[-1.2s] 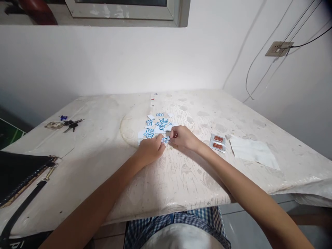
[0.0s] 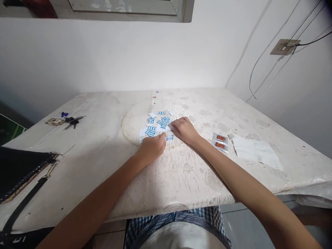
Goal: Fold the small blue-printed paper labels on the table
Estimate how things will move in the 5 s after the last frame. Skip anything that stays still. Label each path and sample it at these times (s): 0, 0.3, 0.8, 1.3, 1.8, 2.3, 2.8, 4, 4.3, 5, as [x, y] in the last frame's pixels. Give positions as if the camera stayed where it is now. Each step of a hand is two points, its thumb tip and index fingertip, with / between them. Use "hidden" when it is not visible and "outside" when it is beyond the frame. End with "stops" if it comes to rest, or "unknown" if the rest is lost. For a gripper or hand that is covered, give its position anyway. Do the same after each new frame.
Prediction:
small stack of blue-printed labels: [170, 137] [169, 137] [169, 136] [168, 137] [166, 137] [167, 138] [169, 139] [204, 118] hidden hidden
blue-printed paper label: [170, 127] [170, 127] [173, 121] [170, 135] [167, 136] hidden hidden hidden hidden hidden
left hand: [165, 140]/[163, 141] [165, 140]/[163, 141] [164, 139]/[162, 140] [161, 141]/[161, 138] [163, 140]/[162, 139] [163, 139]/[162, 140] [164, 140]/[162, 143] [153, 125]/[156, 122] [153, 126]/[155, 123] [150, 124]/[153, 120]
right hand: [173, 127]/[171, 128] [172, 129]/[169, 125] [178, 122]/[171, 117] [175, 136]/[174, 135] [171, 137]/[168, 135] [171, 139]/[166, 138] [171, 140]/[168, 139] [208, 117]/[206, 115] [199, 116]/[203, 109] [200, 118]/[202, 114]

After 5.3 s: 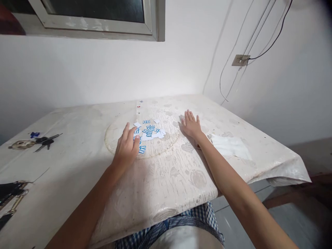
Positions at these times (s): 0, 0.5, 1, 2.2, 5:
left hand: [138, 136]/[138, 128] [146, 138]/[138, 120] [161, 148]/[158, 129] [248, 218]/[271, 203] unknown
right hand: [184, 120]/[186, 112] [184, 117]/[185, 107] [182, 112]/[182, 99] [176, 120]/[174, 107] unknown

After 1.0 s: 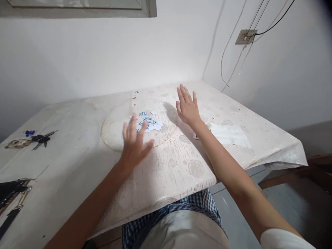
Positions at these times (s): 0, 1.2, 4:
left hand: [156, 141]/[151, 122] [241, 203]/[264, 188] unknown
right hand: [177, 102]/[177, 87] [172, 110]/[169, 97] unknown

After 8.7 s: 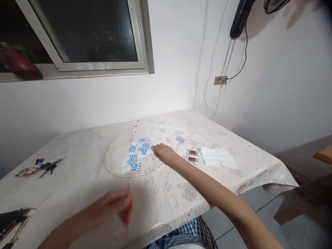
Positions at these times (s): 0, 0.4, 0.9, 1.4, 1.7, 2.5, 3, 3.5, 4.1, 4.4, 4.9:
blue-printed paper label: hidden [152, 153] [152, 154] [153, 153] [154, 154] [148, 161] [155, 167] [154, 168] [154, 168] [153, 168] [147, 161]
blue-printed paper label: hidden hidden hidden [159, 155] [159, 157] [159, 154] [157, 163] [156, 163] [155, 163] [154, 164] hidden
right hand: [156, 154]/[153, 151] [159, 157]/[153, 147] [159, 156]/[154, 149] [167, 165]/[158, 162] [164, 160]/[161, 163] [159, 155]/[159, 154] [155, 165]/[159, 160] [153, 167]/[153, 162] [153, 167]/[152, 164] [153, 167]/[152, 164] [153, 155]/[153, 153]

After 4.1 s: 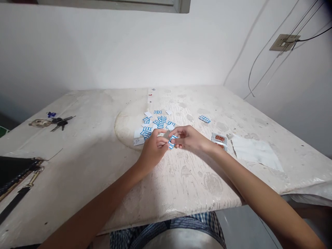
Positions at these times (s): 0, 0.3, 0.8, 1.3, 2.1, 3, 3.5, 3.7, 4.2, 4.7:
blue-printed paper label: [171, 144] [171, 144] [163, 134] [155, 127] [159, 130] [167, 140] [169, 142] [167, 137] [162, 132] [163, 134]
blue-printed paper label: [171, 124] [171, 124] [171, 124] [169, 128] [174, 137] [175, 133] [172, 138] hidden hidden hidden
left hand: [169, 144]/[167, 133] [169, 144]/[165, 133] [165, 135]/[161, 133] [155, 128]/[153, 124] [159, 130]/[157, 126] [167, 137]/[167, 133] [171, 140]/[173, 138] [167, 139]/[168, 135] [163, 134]/[164, 132] [162, 135]/[164, 131]
right hand: [172, 143]/[169, 139] [171, 143]/[169, 139] [172, 128]/[170, 126] [170, 136]/[165, 126] [176, 150]/[168, 134] [178, 133]/[181, 134] [172, 140]/[175, 135] [176, 132]/[175, 127] [179, 143]/[179, 141] [179, 143]/[175, 138]

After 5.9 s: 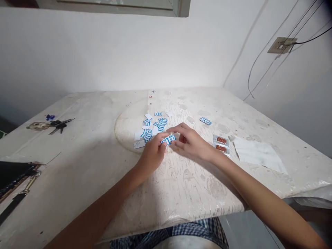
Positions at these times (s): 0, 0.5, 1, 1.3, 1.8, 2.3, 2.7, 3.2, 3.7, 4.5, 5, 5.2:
blue-printed paper label: [158, 114] [158, 114] [158, 114] [158, 114] [158, 114] [157, 115] [158, 114] [168, 145] [171, 144] hidden hidden hidden
blue-printed paper label: [169, 114] [169, 114] [169, 114] [169, 114] [169, 114] [169, 114] [169, 114] [169, 114] [169, 114] [165, 110] [177, 141] [171, 145]
left hand: [167, 143]/[170, 136] [165, 145]/[170, 144] [166, 141]/[167, 144] [166, 142]/[168, 142] [166, 145]/[170, 146] [161, 150]/[169, 145] [164, 149]/[170, 144] [169, 151]/[170, 144] [167, 149]/[169, 149] [163, 148]/[169, 146] [171, 148]/[170, 144] [172, 150]/[169, 147]
right hand: [175, 143]/[166, 135] [175, 147]/[170, 144] [175, 146]/[169, 147] [175, 146]/[170, 148] [175, 132]/[170, 132] [160, 118]/[158, 114] [161, 116]/[160, 117] [176, 146]/[175, 148] [172, 147]/[174, 147] [167, 115]/[162, 109] [180, 138]/[175, 142] [178, 142]/[170, 147]

